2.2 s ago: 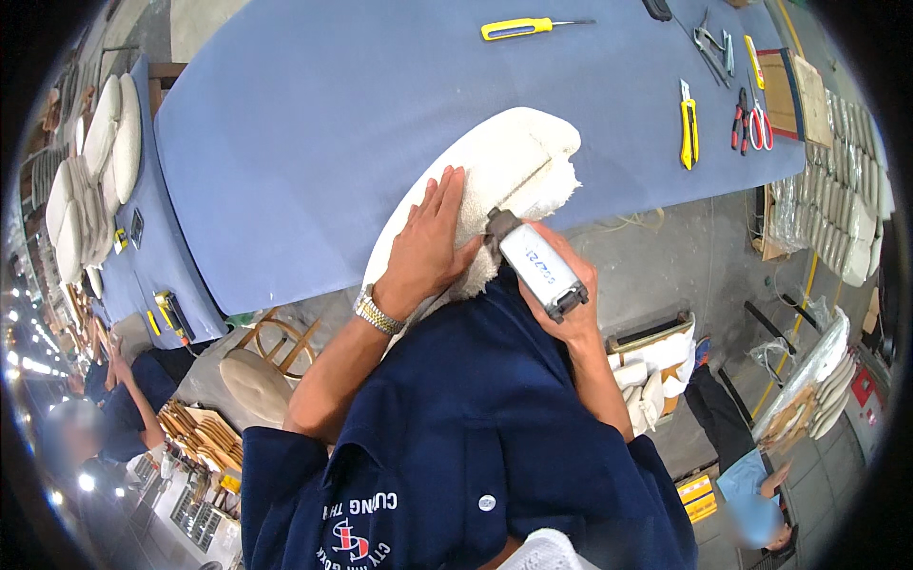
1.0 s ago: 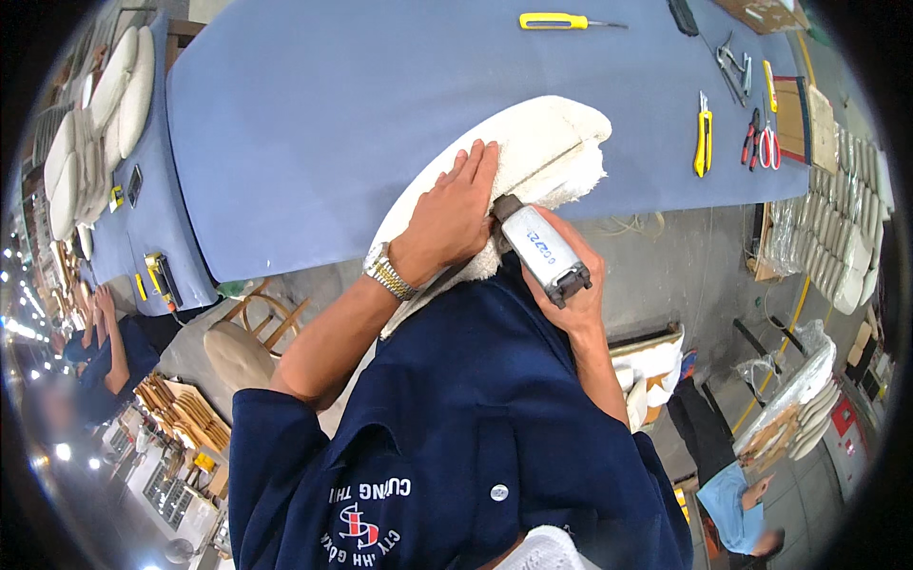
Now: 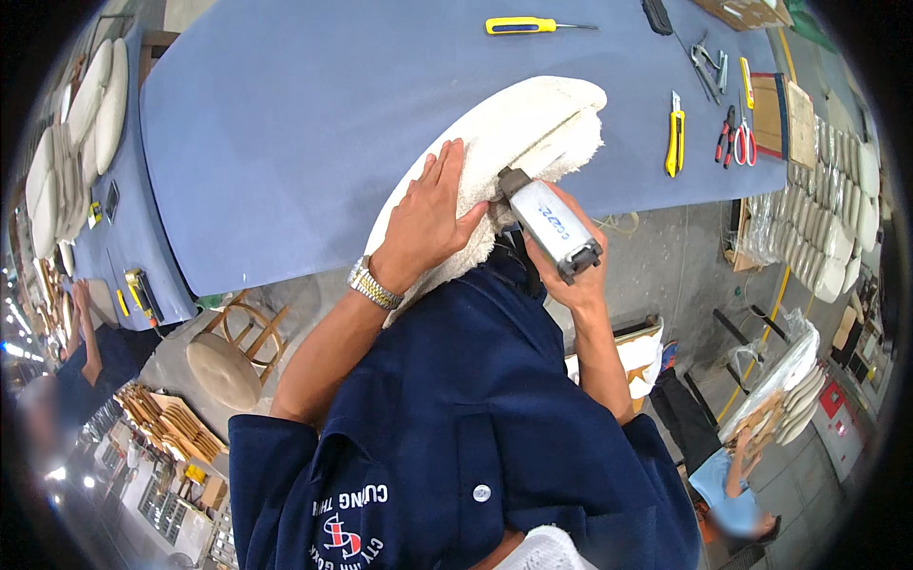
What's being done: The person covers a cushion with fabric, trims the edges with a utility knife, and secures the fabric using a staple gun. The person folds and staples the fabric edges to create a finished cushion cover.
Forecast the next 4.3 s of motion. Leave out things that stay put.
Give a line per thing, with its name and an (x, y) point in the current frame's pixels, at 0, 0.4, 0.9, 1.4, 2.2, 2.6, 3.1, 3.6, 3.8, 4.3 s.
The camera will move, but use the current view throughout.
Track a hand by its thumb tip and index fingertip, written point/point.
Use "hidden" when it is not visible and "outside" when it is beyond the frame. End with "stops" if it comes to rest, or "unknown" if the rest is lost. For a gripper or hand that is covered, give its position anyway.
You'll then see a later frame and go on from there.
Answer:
silver pneumatic staple gun: (551, 224) (551, 245) (549, 245) (534, 250) (521, 257) (518, 265) (518, 270) (510, 277) (505, 284) (492, 273)
left hand: (479, 208)/(454, 141) (476, 217)/(456, 146) (475, 221)/(458, 147) (476, 219)/(459, 147) (467, 248)/(454, 159) (456, 242)/(442, 165) (452, 240)/(444, 166) (453, 242)/(445, 170) (448, 242)/(444, 169) (443, 246)/(442, 171)
right hand: (528, 239)/(537, 189) (534, 251)/(537, 200) (528, 252)/(533, 202) (521, 260)/(522, 209) (505, 259)/(515, 210) (504, 272)/(509, 222) (504, 277)/(506, 225) (497, 283)/(499, 231) (491, 288)/(493, 240) (477, 282)/(486, 233)

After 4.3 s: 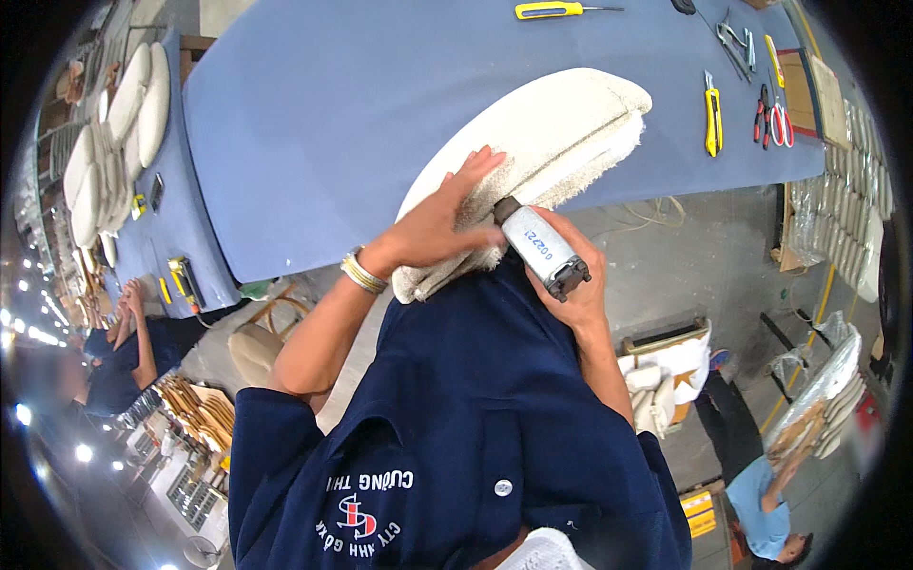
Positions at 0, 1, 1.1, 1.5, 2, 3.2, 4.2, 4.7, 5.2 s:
silver pneumatic staple gun: (542, 248) (521, 242) (520, 243) (514, 254) (512, 263) (499, 265) (482, 290) (480, 271) (471, 282)
left hand: (493, 223)/(491, 149) (477, 212)/(458, 146) (478, 213)/(462, 147) (474, 218)/(464, 148) (469, 218)/(465, 146) (470, 237)/(457, 162) (461, 246)/(461, 169) (456, 251)/(441, 167) (447, 249)/(443, 173)
right hand: (527, 257)/(536, 207) (505, 255)/(515, 204) (504, 255)/(513, 202) (498, 261)/(507, 212) (497, 268)/(506, 219) (484, 272)/(493, 222) (472, 296)/(477, 244) (468, 280)/(476, 228) (457, 289)/(466, 237)

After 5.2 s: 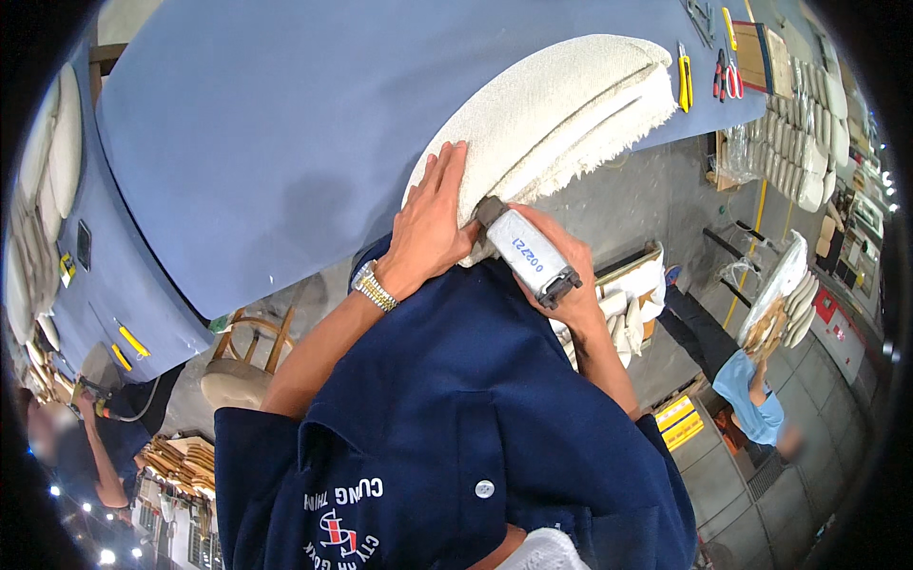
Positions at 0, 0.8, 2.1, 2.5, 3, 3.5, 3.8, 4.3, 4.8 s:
cream fabric-covered cushion: (539, 125) (535, 137) (537, 143) (541, 145) (537, 144) (540, 142) (557, 142) (532, 132) (359, 95)
silver pneumatic staple gun: (528, 252) (524, 243) (507, 269) (500, 254) (492, 261) (663, 226) (675, 120) (628, 85) (628, 85)
left hand: (471, 222)/(458, 142) (474, 237)/(462, 140) (449, 241)/(447, 162) (447, 238)/(432, 158) (449, 230)/(428, 161) (465, 230)/(444, 168) (474, 241)/(443, 173) (400, 204)/(386, 194) (409, 201)/(370, 208)
right hand: (512, 262)/(513, 207) (512, 261)/(509, 209) (497, 280)/(496, 231) (489, 270)/(490, 224) (481, 275)/(480, 225) (637, 232)/(652, 211) (657, 110)/(674, 98) (655, 35)/(614, 23) (477, 7)/outside

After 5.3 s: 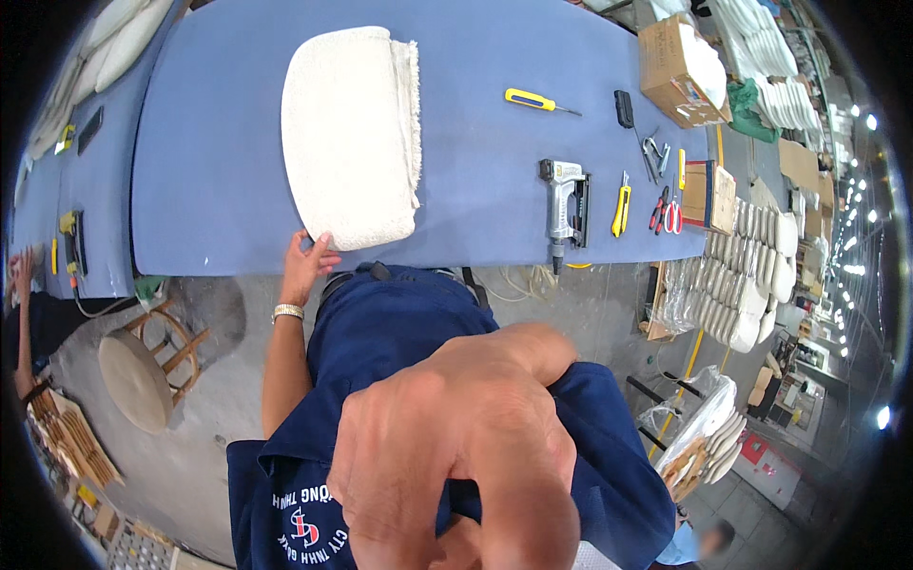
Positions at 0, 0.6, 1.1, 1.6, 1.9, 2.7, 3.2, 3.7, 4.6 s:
cream fabric-covered cushion: (351, 140) (346, 135) (346, 135) (337, 123) (306, 94) (255, 144) (149, 143) stops
left hand: (328, 233)/(318, 235) (279, 233)/(282, 227) (278, 215)/(288, 229) (310, 105)/(314, 122) (283, 116)/(300, 131) unknown

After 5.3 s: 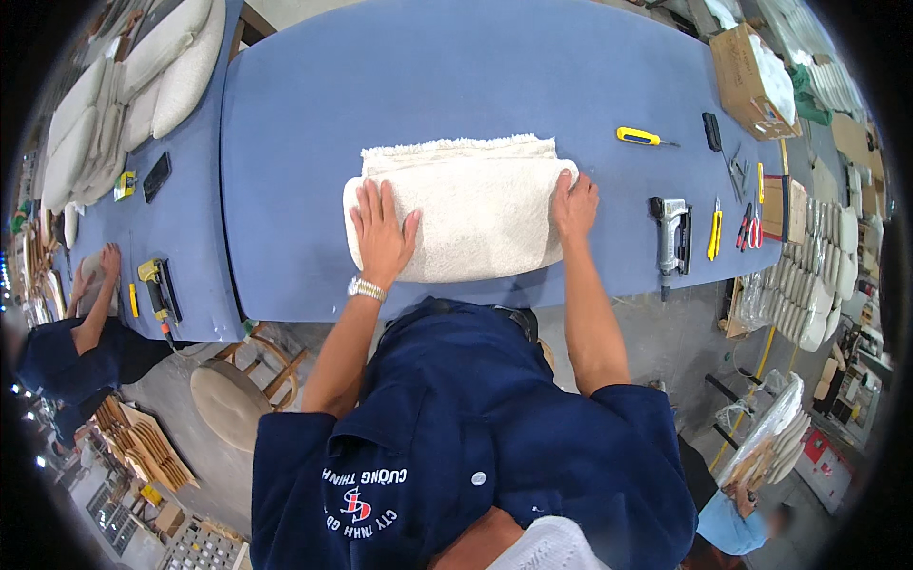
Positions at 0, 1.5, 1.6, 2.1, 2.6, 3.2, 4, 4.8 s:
cream fabric-covered cushion: (459, 214) (484, 202) (474, 193) (487, 194) (445, 181) (519, 196) (520, 226) (511, 221)
left hand: (417, 214)/(383, 183) (356, 109)/(344, 90) (393, 114)/(376, 87) (449, 226)/(434, 199) (392, 233)/(394, 238) (506, 234)/(472, 222) (523, 165)/(457, 142) (521, 314)/(476, 294)
right hand: (564, 176)/(580, 177) (571, 243)/(553, 239) (533, 256)/(523, 261) (605, 289)/(608, 286) (641, 240)/(656, 225) (689, 220)/(699, 222) (690, 218)/(699, 224) (692, 182)/(697, 177)

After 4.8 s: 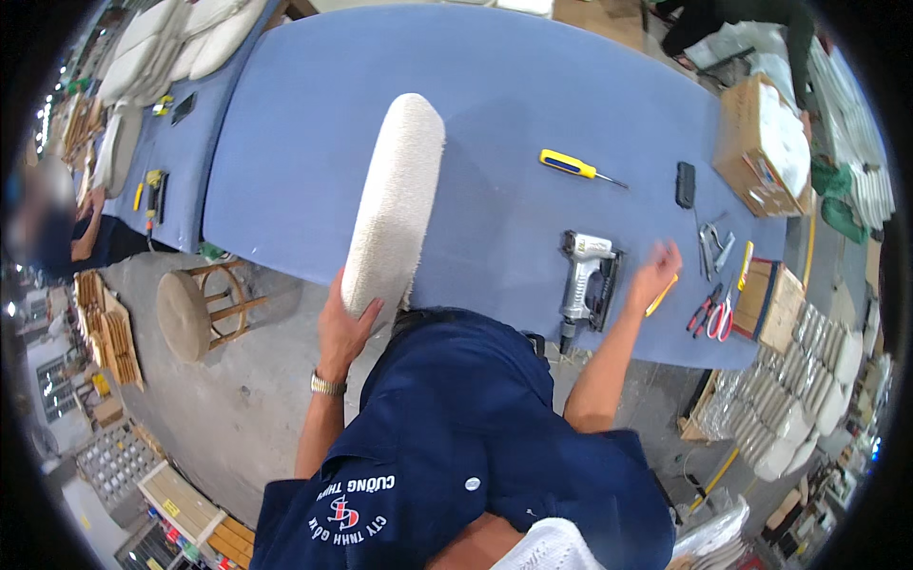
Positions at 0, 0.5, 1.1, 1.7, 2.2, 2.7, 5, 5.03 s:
cream fabric-covered cushion: (395, 211) (375, 206) (383, 205) (391, 202) (239, 282) (239, 282) (394, 211) (396, 211)
yellow-handled screwdriver: (576, 167) (544, 189) (541, 191) (532, 210) (531, 209) (543, 212) (472, 270) (473, 269)
left hand: (379, 299)/(346, 265) (344, 298)/(342, 300) (351, 287)/(370, 290) (371, 283)/(386, 286) (305, 309)/(336, 243) outside (349, 215)/(348, 215) (347, 216)/(348, 217)
right hand: (653, 243)/(665, 241) (533, 186)/(544, 179) (530, 209)/(540, 180) (524, 228)/(534, 200) (526, 223)/(537, 195) (527, 226)/(542, 199) (482, 289)/(521, 281) (482, 285)/(521, 277)

